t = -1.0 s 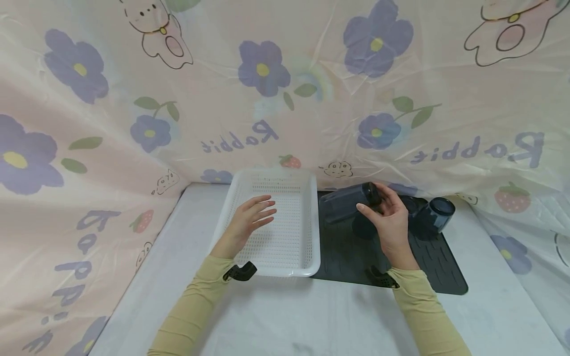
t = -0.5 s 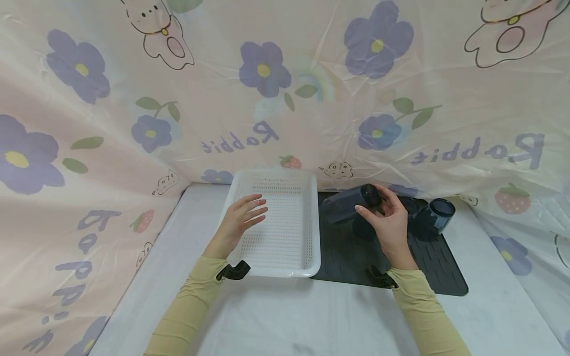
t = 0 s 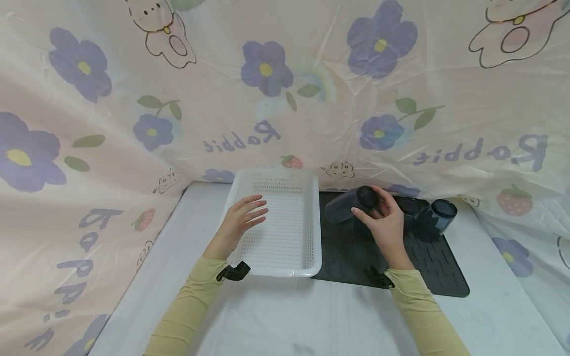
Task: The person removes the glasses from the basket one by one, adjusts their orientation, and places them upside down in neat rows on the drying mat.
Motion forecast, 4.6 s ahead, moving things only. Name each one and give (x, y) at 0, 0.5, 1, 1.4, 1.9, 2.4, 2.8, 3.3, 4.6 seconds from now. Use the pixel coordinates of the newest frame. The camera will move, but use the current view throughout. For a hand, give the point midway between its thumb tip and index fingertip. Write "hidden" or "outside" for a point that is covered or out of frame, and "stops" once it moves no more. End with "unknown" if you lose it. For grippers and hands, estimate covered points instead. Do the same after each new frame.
dark blue drinking glass: (350, 206) (348, 207) (345, 210) (344, 214) (344, 215) (344, 215) (341, 214) stops
right hand: (366, 198) (362, 200) (358, 203) (354, 206) (353, 206) (351, 207) (349, 207) stops

